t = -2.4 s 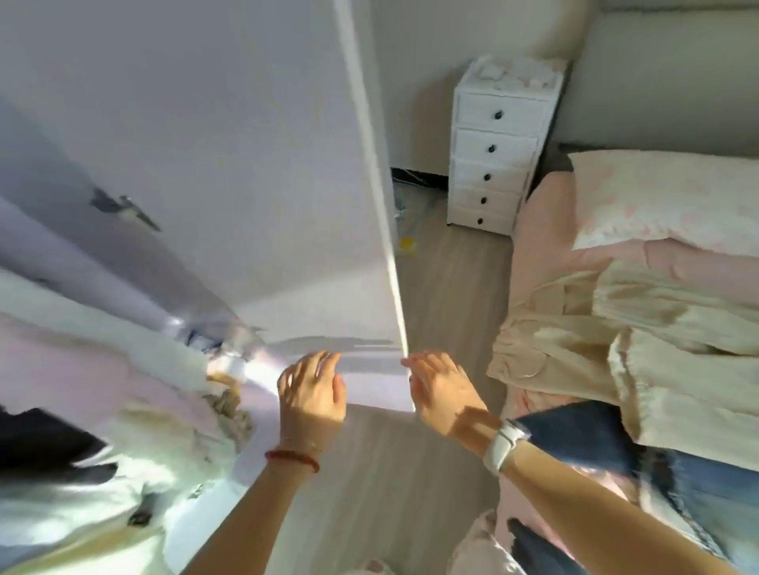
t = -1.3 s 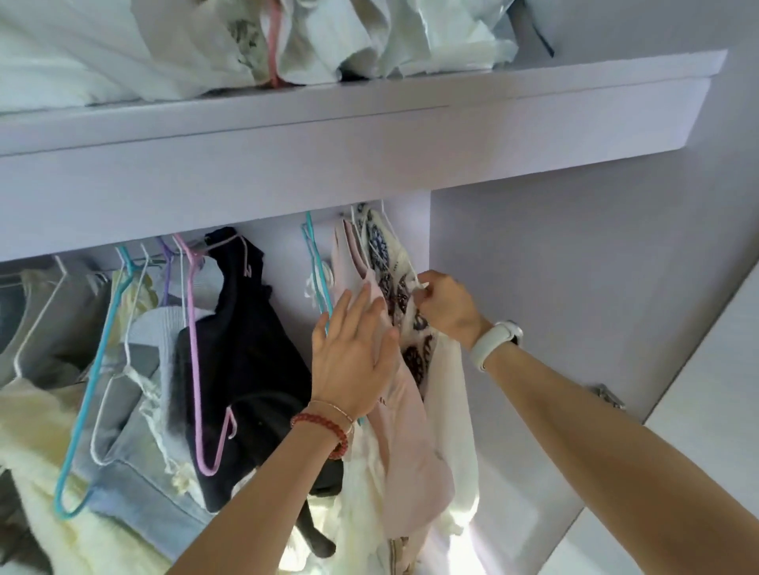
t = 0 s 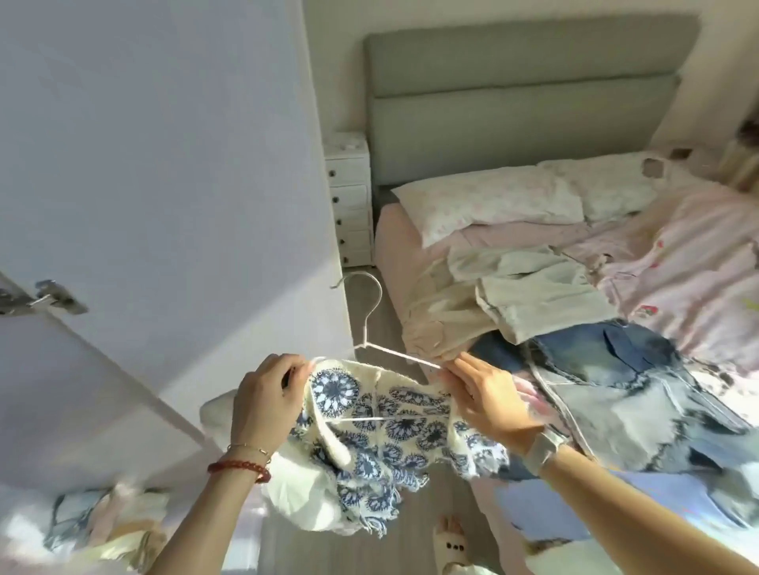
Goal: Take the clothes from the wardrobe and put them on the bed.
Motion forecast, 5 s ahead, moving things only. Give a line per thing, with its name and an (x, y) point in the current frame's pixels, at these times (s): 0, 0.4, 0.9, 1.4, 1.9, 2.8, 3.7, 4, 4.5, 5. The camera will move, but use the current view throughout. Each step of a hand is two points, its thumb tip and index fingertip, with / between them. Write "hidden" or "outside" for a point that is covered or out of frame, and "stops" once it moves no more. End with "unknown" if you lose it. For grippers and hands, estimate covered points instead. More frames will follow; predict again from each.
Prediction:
blue and cream crochet top on hanger: (385, 433) (570, 398) (682, 377) (637, 385) stops
pink printed T-shirt on hanger: hidden hidden hidden hidden hidden outside outside (147, 475) (358, 480) (522, 541)
left hand: (303, 365)/(305, 370) (561, 284)/(560, 282) (684, 328)/(687, 310) (637, 321)/(638, 308) (386, 349)/(378, 344) outside outside outside (287, 423)/(291, 427) (548, 418)/(542, 421)
right hand: (444, 371)/(442, 374) (687, 364)/(682, 359) outside (703, 348)/(704, 333) (460, 343)/(443, 332) outside outside (116, 381)/(135, 376) (420, 430)/(420, 424) (684, 528)/(672, 517)

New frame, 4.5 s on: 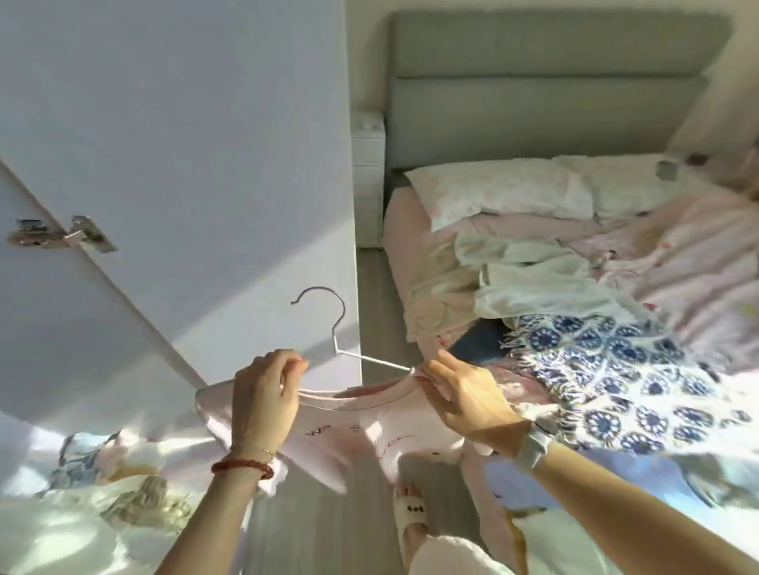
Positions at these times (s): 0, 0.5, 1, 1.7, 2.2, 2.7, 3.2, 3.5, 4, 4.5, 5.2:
pink printed T-shirt on hanger: (356, 427) (519, 492) outside outside outside hidden hidden hidden hidden hidden hidden
white strappy dress on teal hanger: outside outside outside outside outside outside outside outside (87, 485) (346, 397) (465, 302)
left hand: (295, 365)/(299, 370) (538, 381)/(532, 384) outside outside (401, 341)/(393, 328) outside outside outside outside (323, 338)/(320, 341) (444, 232)/(448, 244)
right hand: (419, 378)/(419, 376) (652, 483)/(643, 474) outside outside (502, 347)/(486, 327) (42, 376)/(12, 370) outside outside (168, 289)/(209, 307) (519, 228)/(522, 269) (643, 212)/(633, 216)

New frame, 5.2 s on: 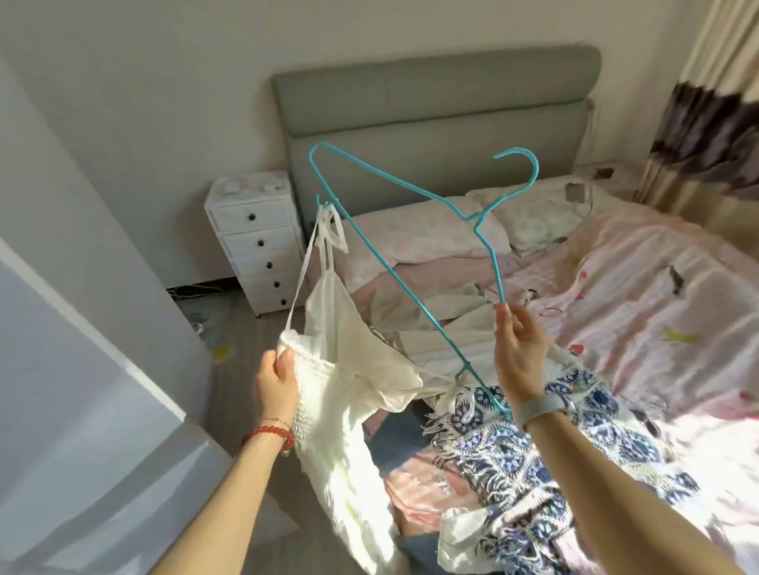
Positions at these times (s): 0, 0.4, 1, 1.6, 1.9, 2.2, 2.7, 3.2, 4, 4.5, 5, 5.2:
white strappy dress on teal hanger: (338, 421) (291, 309) (384, 211) (400, 288) (387, 290) stops
left hand: (284, 352)/(285, 371) (224, 187)/(234, 204) (394, 93)/(392, 107) (441, 263)/(440, 250) (443, 265)/(444, 249) (429, 251)/(429, 236) (292, 408)/(288, 394) outside unknown
right hand: (499, 304)/(490, 309) (427, 200)/(420, 203) (532, 143)/(527, 142) (548, 247)/(544, 255) (544, 266)/(557, 258) (494, 260)/(498, 252) (328, 370)/(317, 364) outside unknown

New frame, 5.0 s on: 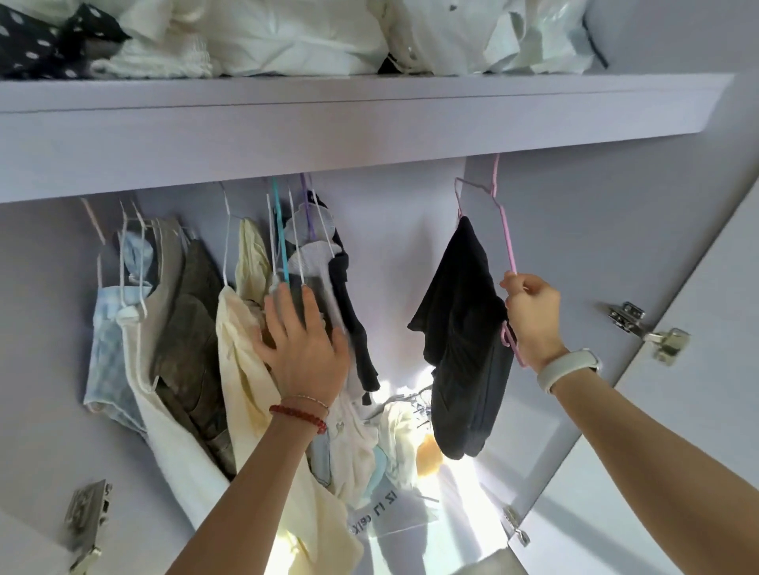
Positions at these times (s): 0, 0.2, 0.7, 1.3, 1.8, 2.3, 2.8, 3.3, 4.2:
black skirt on pink hanger: (465, 344) (517, 398) outside outside hidden outside hidden outside outside
left hand: (332, 330)/(307, 293) (419, 338)/(407, 303) outside outside unknown
right hand: (508, 272)/(496, 288) (586, 346)/(578, 375) outside unknown

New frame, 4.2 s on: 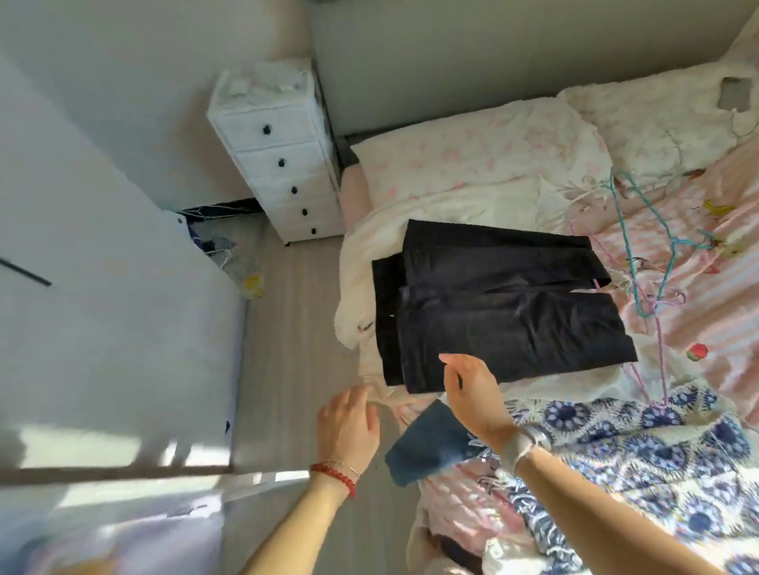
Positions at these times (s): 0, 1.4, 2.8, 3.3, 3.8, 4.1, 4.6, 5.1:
black collared shirt on white hanger: hidden hidden outside outside (681, 568) (641, 533) stops

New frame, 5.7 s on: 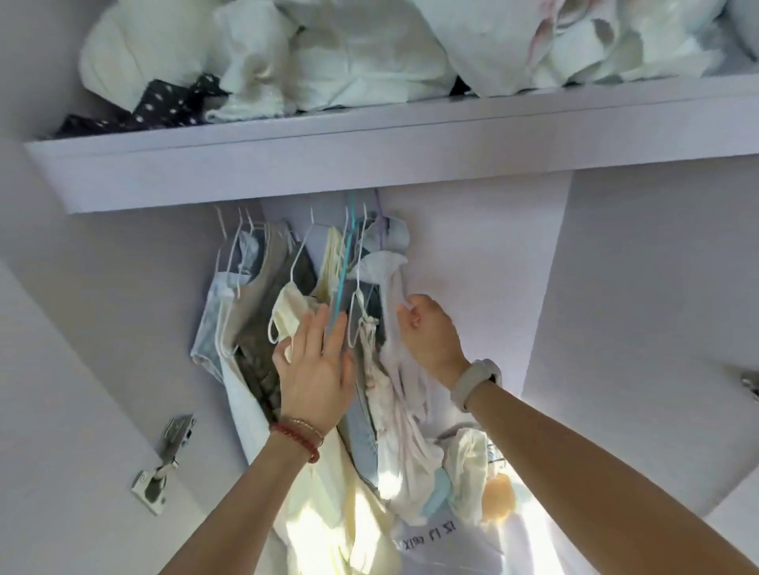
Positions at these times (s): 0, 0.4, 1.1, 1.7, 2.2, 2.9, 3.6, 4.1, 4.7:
grey lettered knit top on purple hanger: (397, 332) (417, 314) (506, 454) outside hidden hidden hidden hidden hidden
left hand: (346, 351)/(341, 319) (354, 334)/(348, 302) (414, 382)/(408, 340) outside unknown
right hand: (400, 306)/(406, 302) (416, 274)/(419, 269) (556, 429)/(564, 443) unknown

